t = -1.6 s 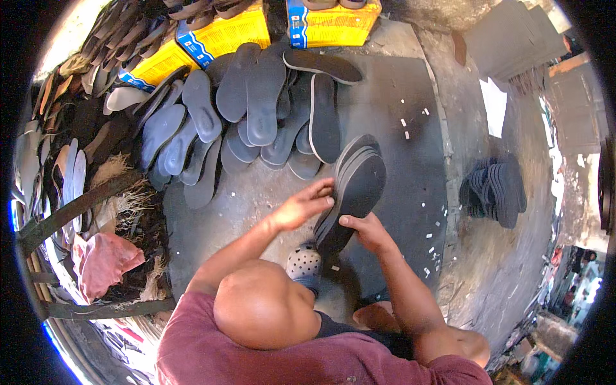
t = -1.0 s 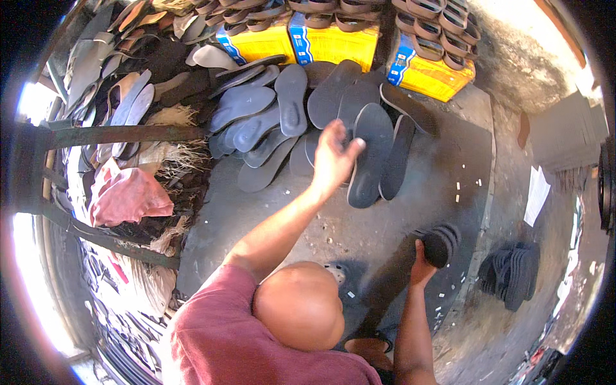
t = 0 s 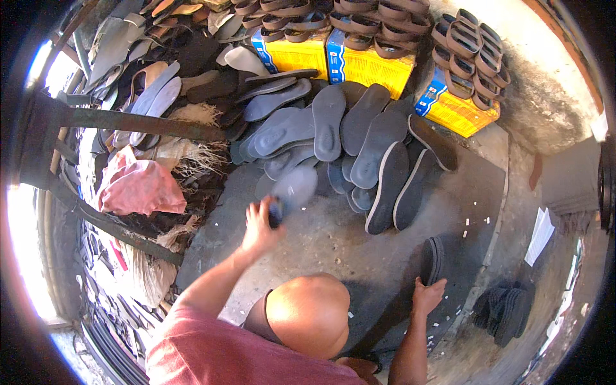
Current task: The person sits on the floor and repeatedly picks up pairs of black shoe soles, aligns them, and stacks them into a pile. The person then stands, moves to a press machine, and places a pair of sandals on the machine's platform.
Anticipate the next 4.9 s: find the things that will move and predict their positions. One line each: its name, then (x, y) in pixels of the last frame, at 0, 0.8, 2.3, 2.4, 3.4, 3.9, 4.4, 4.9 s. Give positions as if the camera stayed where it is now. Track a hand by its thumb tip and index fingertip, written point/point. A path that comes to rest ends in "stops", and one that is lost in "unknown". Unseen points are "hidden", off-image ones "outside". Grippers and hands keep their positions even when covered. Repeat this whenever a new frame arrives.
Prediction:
dark grey sole: (292, 194) (316, 246) (316, 246) (316, 246) (316, 246) hidden hidden hidden
dark grey sole: (284, 130) (305, 194) (300, 238) (300, 238) (300, 238) hidden hidden hidden
black sole: hidden (296, 160) (305, 154) (308, 163) (318, 189) stops
dark grey sole: (277, 99) (277, 99) (277, 99) (277, 99) (286, 88) (289, 217) (311, 218) (311, 218)
left hand: (278, 227)/(273, 197) (296, 232)/(287, 193) (279, 175)/(265, 145) (279, 183)/(264, 152) (274, 115)/(274, 80) (302, 256)/(294, 215) (245, 122)/(241, 105) (250, 176)/(252, 153)

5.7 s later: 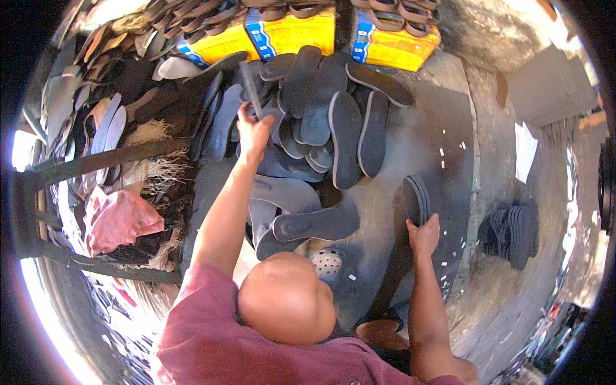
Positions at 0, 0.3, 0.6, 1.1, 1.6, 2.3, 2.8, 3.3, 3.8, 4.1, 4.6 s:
stack of black soles: (416, 201) (413, 199) (414, 199) (417, 201) (399, 183) (411, 207) (534, 236) (531, 243) stops
dark grey sole: (251, 91) (340, 232) (340, 236) (340, 236) (340, 236) (340, 236) (340, 236) (351, 228) hidden hidden hidden
dark grey sole: (284, 193) (284, 193) (284, 193) (284, 193) (284, 193) (284, 193) (284, 193) (284, 193) (280, 194) (281, 193) (309, 206)
small stack of black soles: hidden hidden hidden hidden hidden hidden hidden hidden (390, 215) (390, 203) (344, 222)
left hand: (267, 122)/(245, 107) (322, 251)/(332, 222) (294, 222)/(292, 211) (272, 238)/(266, 218) (395, 137)/(392, 125) (350, 173)/(345, 154) (329, 218)/(331, 191) (337, 236)/(330, 209) (272, 200)/(279, 172) (270, 208)/(275, 180) (307, 223)/(304, 206)
right hand: (406, 221)/(431, 215) (407, 221)/(431, 214) (407, 221)/(432, 214) (409, 219)/(433, 209) (402, 220)/(429, 198) (403, 216)/(427, 208) (541, 230)/(531, 230) (514, 215)/(512, 218) (382, 226)/(394, 216) (383, 225)/(404, 213) (333, 243)/(342, 220)

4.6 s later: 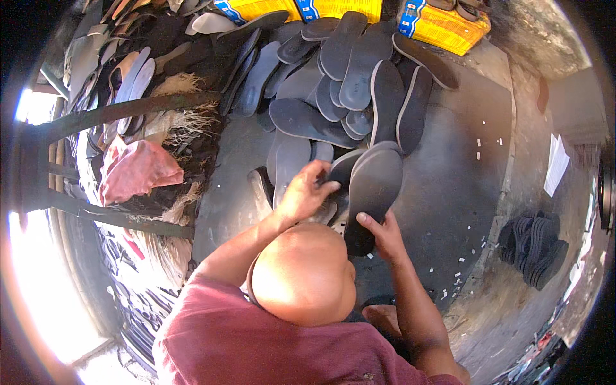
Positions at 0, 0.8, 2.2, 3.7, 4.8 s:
small stack of black soles: (372, 195) (421, 186) (407, 197) (549, 251) hidden
left hand: (335, 191)/(334, 172) (324, 164)/(325, 154) (389, 194)/(407, 168) (529, 160)/(522, 135) (276, 207)/(262, 191)
right hand: (359, 215)/(371, 193) (413, 198)/(427, 185) (413, 211)/(432, 202) (570, 259)/(568, 257) (327, 229)/(323, 217)

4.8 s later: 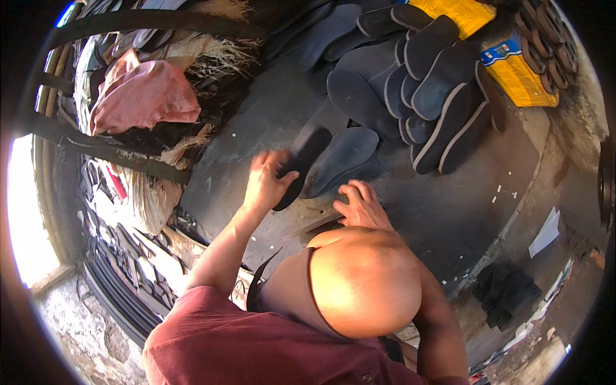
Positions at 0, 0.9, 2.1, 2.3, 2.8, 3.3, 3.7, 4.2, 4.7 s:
small bunch of black soles: (301, 167) (275, 134) (292, 156) (331, 187) (342, 159) (345, 150) (341, 147) (351, 164) (399, 167)
black sole: hidden (419, 209) (458, 230) (454, 228) (467, 225) (469, 242) (481, 182) stops
pair of black soles: hidden hidden (411, 229) (411, 229) (411, 229) (411, 229) (411, 229) (401, 223) (459, 242)
left hand: (303, 178)/(293, 155) (286, 163)/(259, 129) (302, 192)/(276, 164) (334, 212)/(315, 180) (342, 192)/(333, 171) (343, 174)/(338, 151) (342, 173)/(336, 148) (355, 188)/(347, 162) (425, 197)/(425, 176)
right hand: (346, 217)/(347, 205) (416, 234)/(429, 234) (444, 243)/(454, 247) (445, 241)/(456, 245) (454, 240)/(461, 241) (471, 247)/(469, 245) (445, 229)/(448, 239) (402, 223)/(395, 223) (455, 246)/(464, 250)

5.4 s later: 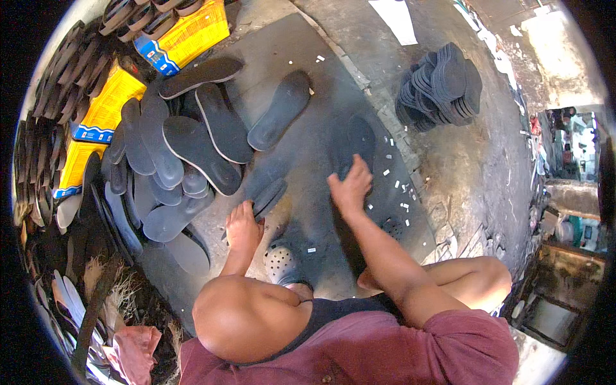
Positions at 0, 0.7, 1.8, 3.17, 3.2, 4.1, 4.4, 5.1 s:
black sole with pale edge: (201, 154) (201, 154) (201, 154) (201, 154) (201, 154) (201, 154) (201, 154) (227, 190)
black sole with pale edge: (223, 122) (223, 122) (223, 122) (223, 122) (223, 122) (300, 183) (258, 153) (274, 116)
small bunch of black soles: (264, 201) (264, 201) (212, 100) (458, 93) (458, 93) hidden hidden hidden
black sole: (280, 111) (280, 111) (280, 111) (280, 111) (280, 111) (277, 111) (139, 156) hidden
pair of black soles: (354, 154) (345, 143) (497, 62) (467, 73) (467, 73) hidden hidden hidden
left hand: (261, 218)/(250, 201) (269, 206)/(259, 193) (212, 137)/(191, 109) (279, 102)/(259, 77) (268, 120)/(247, 96) (265, 139)/(260, 112) (149, 179)/(129, 169) (222, 216)/(207, 199)
right hand: (335, 176)/(360, 157) (347, 157)/(363, 149) (501, 70)/(499, 58) (500, 112)/(496, 116) (505, 107)/(501, 111) (334, 183)/(332, 168) (267, 173)/(268, 166) (279, 131)/(289, 115)

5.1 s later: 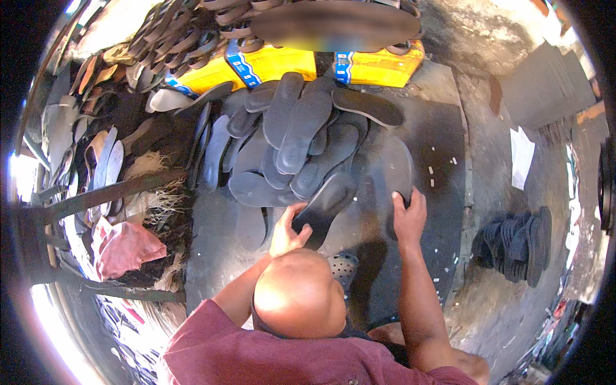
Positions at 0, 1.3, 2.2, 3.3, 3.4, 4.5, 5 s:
thin stack of black soles: hidden (346, 194) (399, 191) (396, 214) (396, 216) (401, 204) (399, 196)
left hand: (305, 224)/(303, 204) (342, 207)/(334, 190) (305, 207)/(301, 192) (393, 225)/(394, 202) (397, 229)/(397, 208) (352, 170)/(342, 144) (356, 163)/(339, 138)
right hand: (391, 196)/(405, 189) (350, 208)/(357, 199) (391, 200)/(393, 196) (385, 227)/(399, 208) (389, 226)/(401, 210) (396, 220)/(411, 219) (384, 208)/(389, 203)

